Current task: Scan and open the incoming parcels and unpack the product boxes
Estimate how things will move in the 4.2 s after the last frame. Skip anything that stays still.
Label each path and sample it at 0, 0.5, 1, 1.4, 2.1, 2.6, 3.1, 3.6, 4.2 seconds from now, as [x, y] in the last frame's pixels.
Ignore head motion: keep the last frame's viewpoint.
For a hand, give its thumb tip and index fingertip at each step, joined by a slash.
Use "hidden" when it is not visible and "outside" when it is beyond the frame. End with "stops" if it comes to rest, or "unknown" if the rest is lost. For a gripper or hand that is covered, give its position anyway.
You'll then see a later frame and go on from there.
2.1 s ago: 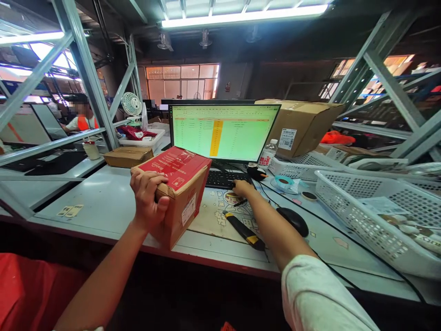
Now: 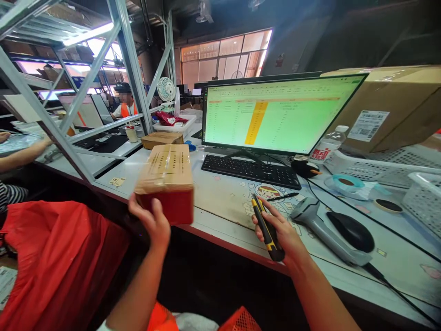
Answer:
brown and red cardboard parcel: [167, 182] [202, 179] [192, 181] [190, 182] [192, 193] [190, 185] [191, 185] [194, 188] [198, 180]
black and yellow utility knife: [267, 228] [253, 179] [247, 190] [250, 222] hidden hidden [245, 225] stops
left hand: [155, 202]/[136, 192] [210, 187]/[203, 170] [194, 184]/[186, 177] [194, 185]/[187, 178] [196, 183]/[187, 178] [196, 182]/[187, 177] [195, 182]/[187, 178] [198, 181]/[189, 178] [200, 180]/[192, 178]
right hand: [258, 209]/[256, 195] [247, 171]/[242, 160] [240, 180]/[235, 168] [242, 203]/[232, 187] [165, 157]/[162, 157] [265, 177]/[246, 174] [235, 170]/[235, 165] [194, 160]/[196, 157] [198, 132]/[204, 136]

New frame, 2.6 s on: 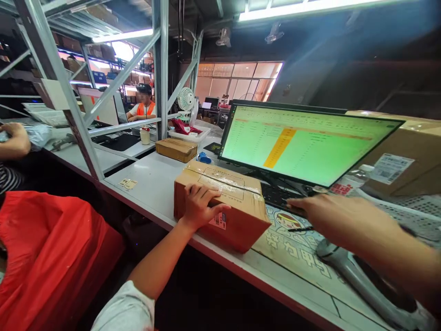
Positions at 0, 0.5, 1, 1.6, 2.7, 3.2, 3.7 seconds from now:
left hand: [230, 203]/[218, 195] [231, 204]/[219, 196] [232, 203]/[219, 196] [235, 203]/[222, 197] [233, 216]/[220, 211] [227, 206]/[214, 202] [197, 233]/[198, 228]
right hand: [306, 211]/[279, 202] [272, 197]/[266, 190] [223, 177]/[222, 174] [229, 148]/[232, 153] [228, 149]/[231, 157] [226, 152]/[231, 161] unknown

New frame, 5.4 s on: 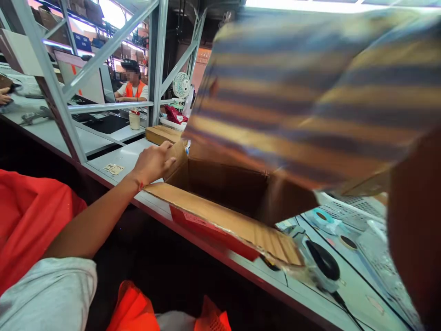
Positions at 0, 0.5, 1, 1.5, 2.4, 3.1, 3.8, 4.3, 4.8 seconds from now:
brown and red cardboard parcel: [220, 202] [187, 183] [135, 152] stops
striped gift bag: hidden [351, 231] [251, 208] [268, 211] [282, 211] [265, 208] [254, 220] [245, 219] [249, 215]
cream Sbeauty box: hidden hidden hidden hidden [261, 199] [261, 199] [261, 199] [256, 203] [239, 188]

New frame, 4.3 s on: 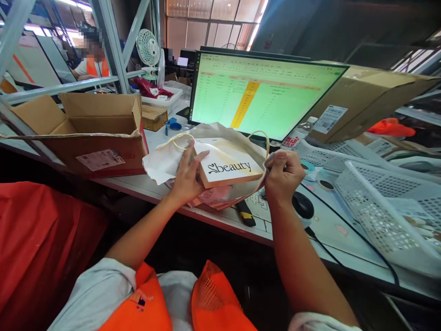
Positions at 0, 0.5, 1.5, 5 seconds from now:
cream Sbeauty box: [226, 163] [210, 152] hidden [162, 141]
left hand: [222, 185]/[210, 153] [213, 172]/[188, 135] unknown
right hand: [282, 150]/[272, 163] [234, 175]/[223, 172] [233, 136]/[233, 141] unknown

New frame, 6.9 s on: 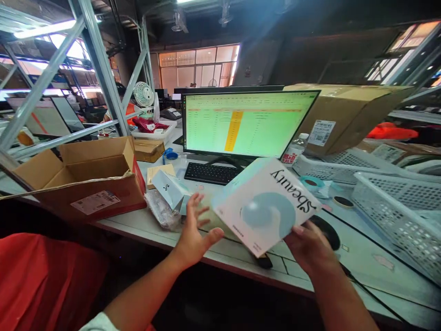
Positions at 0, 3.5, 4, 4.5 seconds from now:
pale blue Sbeauty box: [171, 189] [178, 196] [227, 230] [236, 225]
left hand: [219, 226]/[198, 194] [187, 207]/[184, 189] [199, 281]/[211, 253] [201, 239]/[183, 205]

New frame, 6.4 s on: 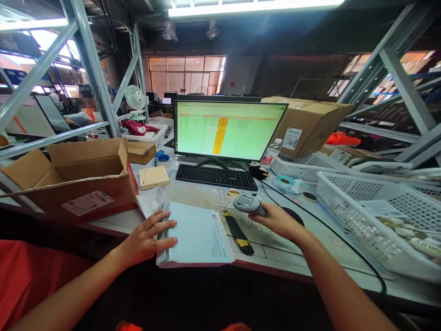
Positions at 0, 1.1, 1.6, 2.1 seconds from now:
grey barcode scanner: [251, 206] [265, 219] stops
clear bubble wrap packet: [152, 201] [160, 206] stops
left hand: [162, 237]/[174, 240] [155, 208]/[152, 196] unknown

